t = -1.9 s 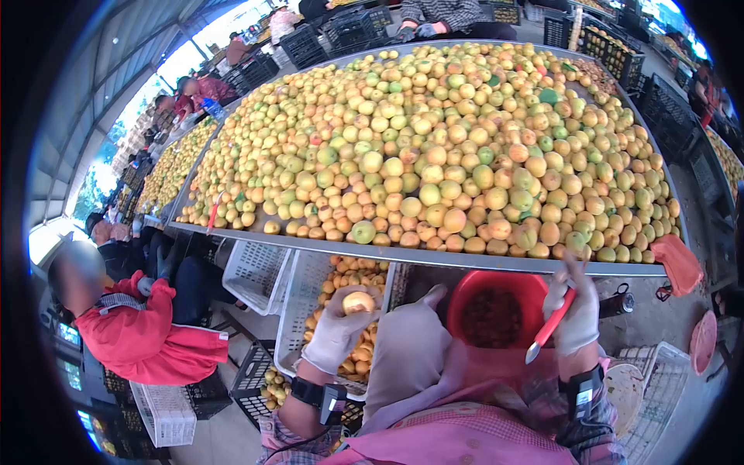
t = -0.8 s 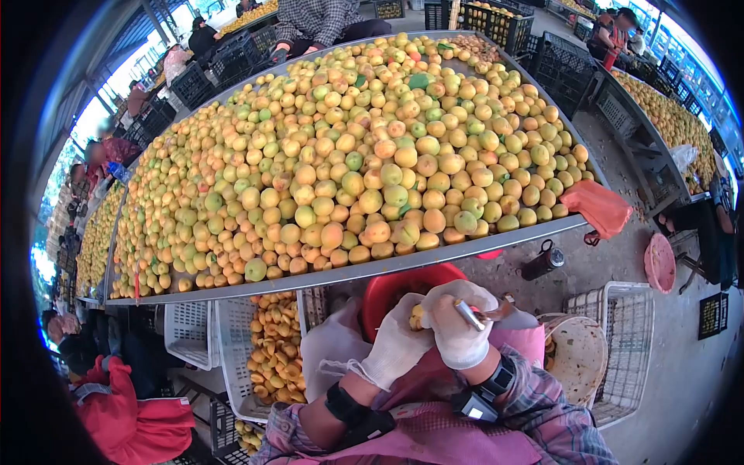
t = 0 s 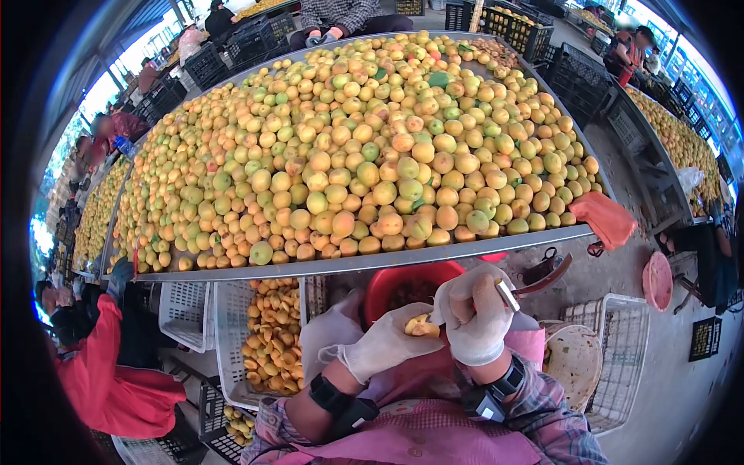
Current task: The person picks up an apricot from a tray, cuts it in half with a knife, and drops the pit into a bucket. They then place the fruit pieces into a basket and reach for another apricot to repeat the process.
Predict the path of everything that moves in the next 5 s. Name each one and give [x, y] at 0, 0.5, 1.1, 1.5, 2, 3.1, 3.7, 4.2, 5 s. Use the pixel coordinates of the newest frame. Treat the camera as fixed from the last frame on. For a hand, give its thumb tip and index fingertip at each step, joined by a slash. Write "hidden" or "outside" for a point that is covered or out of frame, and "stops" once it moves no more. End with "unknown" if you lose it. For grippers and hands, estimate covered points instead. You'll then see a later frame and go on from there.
red-handled curved knife: [505, 295] [477, 297] [506, 286] [489, 301] [454, 314] [489, 288] [487, 269] [483, 263] [431, 293]
cut orange apricot: [422, 328] [422, 340] [407, 335] [413, 337] [416, 349] [425, 327] [427, 344] [417, 335] [384, 310]
left hand: [440, 343]/[439, 318] [438, 356]/[437, 336] [420, 354]/[424, 334] [430, 357]/[430, 334] [429, 364]/[428, 349] [442, 344]/[441, 329] [437, 364]/[439, 347] [431, 353]/[434, 335] [399, 323]/[400, 306]
right hand: [485, 271]/[467, 301] [439, 286]/[440, 314] [496, 264]/[478, 299] [465, 282]/[449, 312] [399, 332]/[418, 327] [462, 277]/[452, 305] [486, 256]/[466, 291] [476, 249]/[463, 277] [411, 307]/[403, 297]

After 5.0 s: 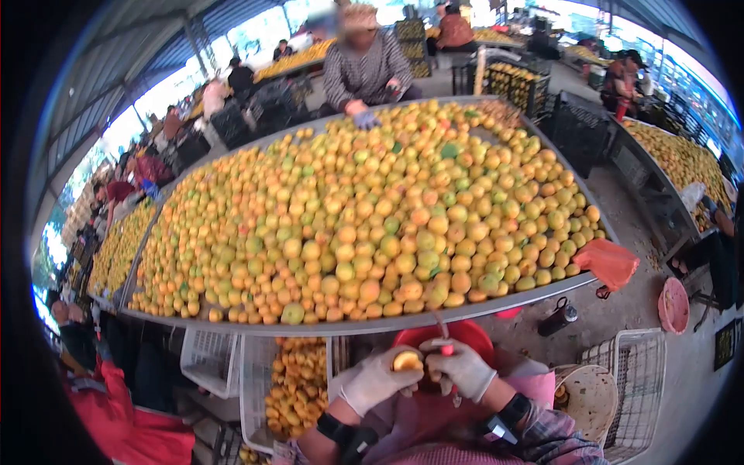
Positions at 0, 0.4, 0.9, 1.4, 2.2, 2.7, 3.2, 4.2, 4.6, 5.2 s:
red-handled curved knife: [446, 348] [460, 347] [495, 310] [484, 222] [447, 334] [440, 366] [434, 373] [454, 346] [448, 368] [448, 366]
cut orange apricot: [407, 363] [311, 376] hidden hidden hidden hidden hidden hidden hidden hidden
yellow-green apricot: hidden hidden hidden hidden [414, 334] [418, 372] [413, 380] [409, 356] [411, 357] [421, 356]
left hand: [420, 373]/[421, 360] [302, 365]/[313, 367] [305, 359]/[301, 351] [392, 303]/[405, 301] [429, 350]/[415, 317] [431, 390]/[431, 358] [430, 397]/[422, 366] [396, 363]/[421, 344] [400, 368]/[426, 347] [435, 368]/[431, 346]
right hand: [430, 360]/[423, 352] [444, 346]/[441, 353] [478, 313]/[474, 315] [478, 230]/[482, 217] [438, 336]/[432, 322] [445, 372]/[430, 350] [431, 383]/[430, 352] [467, 341]/[425, 351] [445, 376]/[442, 370] [439, 376]/[444, 362]

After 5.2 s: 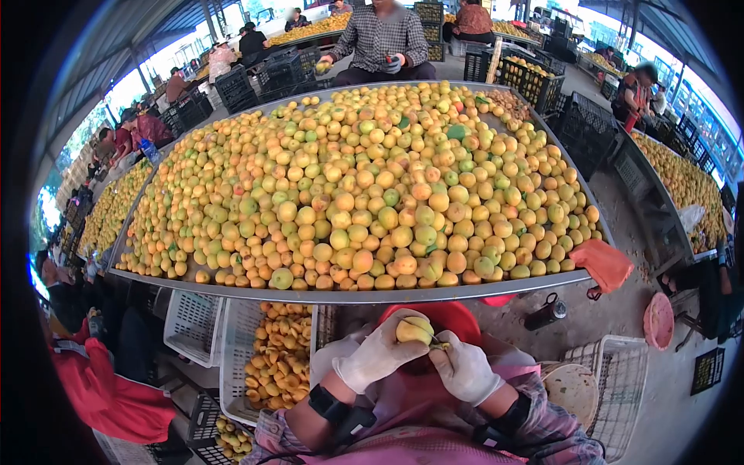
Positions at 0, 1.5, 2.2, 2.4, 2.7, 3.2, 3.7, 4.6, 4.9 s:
red-handled curved knife: [439, 344] [444, 334] [439, 346] [437, 350] [435, 360] [435, 361] [435, 362] [432, 363] [428, 369]
yellow-green apricot: [414, 331] [414, 312] [407, 322] [410, 326] [410, 343] [411, 362] [418, 347] [415, 345] [413, 360]
left hand: [428, 345]/[424, 321] [431, 330]/[417, 306] [431, 337]/[412, 320] [434, 338]/[416, 324] [435, 352]/[421, 338] [436, 375]/[421, 354] [432, 369]/[417, 328] [440, 357]/[415, 333] [440, 373]/[423, 348]
right hand: [429, 355]/[436, 340] [424, 340]/[432, 325] [415, 346]/[422, 308] [413, 354]/[414, 301] [410, 369]/[400, 323] [418, 392]/[393, 352] [417, 369]/[419, 311] [410, 368]/[407, 320] [414, 381]/[402, 340]

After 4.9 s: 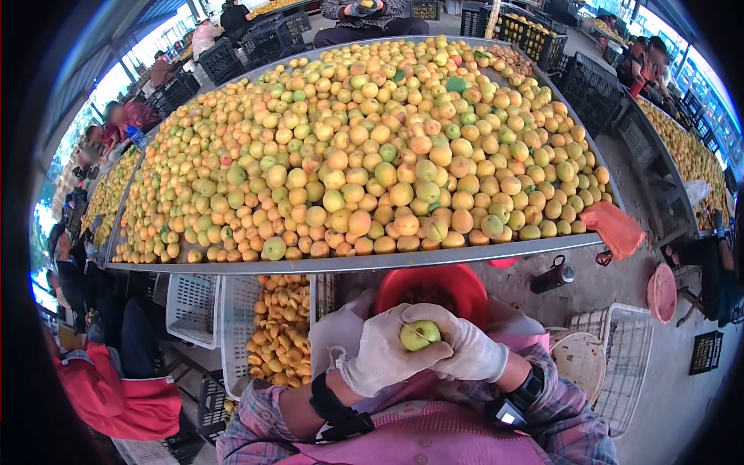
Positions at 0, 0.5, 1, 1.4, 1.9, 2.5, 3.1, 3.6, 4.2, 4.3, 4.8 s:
red-handled curved knife: [437, 345] [449, 334] [439, 325] [472, 267] [517, 272] [527, 291] [514, 270] [450, 275] [414, 325] [410, 335] [531, 261]
yellow-green apricot: [420, 336] [426, 319] [413, 312] [400, 308] [400, 308] [421, 312] [420, 322] [423, 330] [426, 330] stops
left hand: [451, 351]/[431, 322] [437, 340]/[433, 311] [419, 328]/[428, 294] [383, 292]/[416, 287] [373, 279]/[413, 289] [406, 284]/[439, 299] [413, 293]/[443, 303] [425, 326]/[431, 304] [430, 335]/[438, 321] [426, 324]/[438, 319] [441, 314]/[449, 323]
right hand: [421, 359]/[407, 314] [429, 357]/[414, 302] [429, 340]/[423, 301] [460, 290]/[478, 235] [486, 258]/[481, 233] [477, 276]/[478, 278] [481, 258]/[473, 280] [408, 283]/[418, 291] [388, 339]/[395, 335] [382, 347]/[394, 342] [507, 249]/[506, 280]

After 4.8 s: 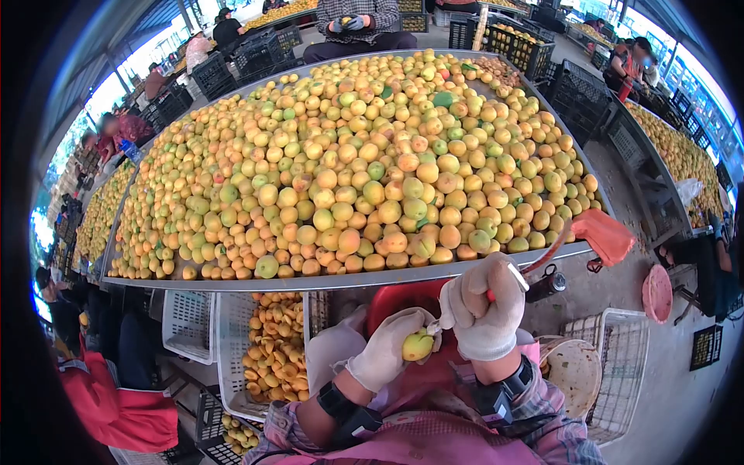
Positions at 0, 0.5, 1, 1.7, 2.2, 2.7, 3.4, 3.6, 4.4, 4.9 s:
red-handled curved knife: [511, 278] [494, 315] [417, 337] [366, 355] [408, 298] [380, 291] [381, 326] [374, 338] [400, 322] [407, 333]
yellow-green apricot: [417, 345] [420, 351] hidden hidden [377, 352] [363, 340] [352, 351] [354, 351] [361, 322] [381, 335]
left hand: [427, 330]/[436, 338] [428, 343]/[434, 331] [422, 342]/[426, 325] [407, 359]/[411, 342] [376, 365]/[380, 337] [369, 342]/[362, 317] [362, 354]/[355, 328] [358, 355]/[354, 333] [375, 342]/[362, 301] [395, 352]/[385, 308]
right hand: [487, 267]/[487, 297] [440, 328]/[446, 320] [379, 355]/[395, 348] [353, 368]/[353, 357] [381, 291]/[385, 311] [357, 276]/[361, 299] [361, 307]/[370, 321] [352, 318]/[360, 334] [382, 309]/[368, 318] [383, 333]/[380, 318]

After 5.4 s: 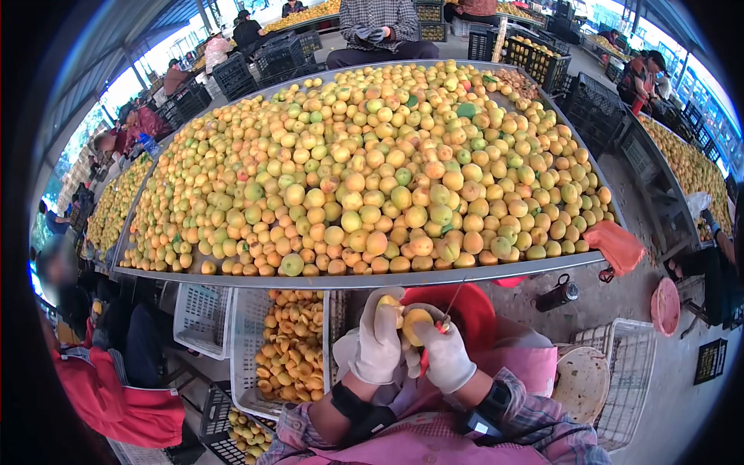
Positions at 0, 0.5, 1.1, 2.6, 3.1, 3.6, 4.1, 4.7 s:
red-handled curved knife: [443, 325] [457, 320] [416, 293] [511, 299] [519, 290] [499, 309] [501, 296] [449, 337]
yellow-green apricot: [405, 320] [360, 322] [348, 330] [442, 332] [448, 341] [441, 351] [445, 350] hidden
left hand: [395, 305]/[397, 294] [350, 318]/[366, 301] [365, 343]/[361, 321] [464, 345]/[457, 324] [456, 334]/[461, 327] [460, 367]/[452, 332] [461, 354]/[454, 326] [438, 363]/[441, 349]
right hand: [417, 321]/[405, 314] [445, 309]/[432, 306] [389, 276]/[376, 280] [494, 276]/[478, 310] [508, 270]/[492, 300] [465, 303]/[474, 326] [472, 286]/[474, 318] [419, 335]/[419, 340]

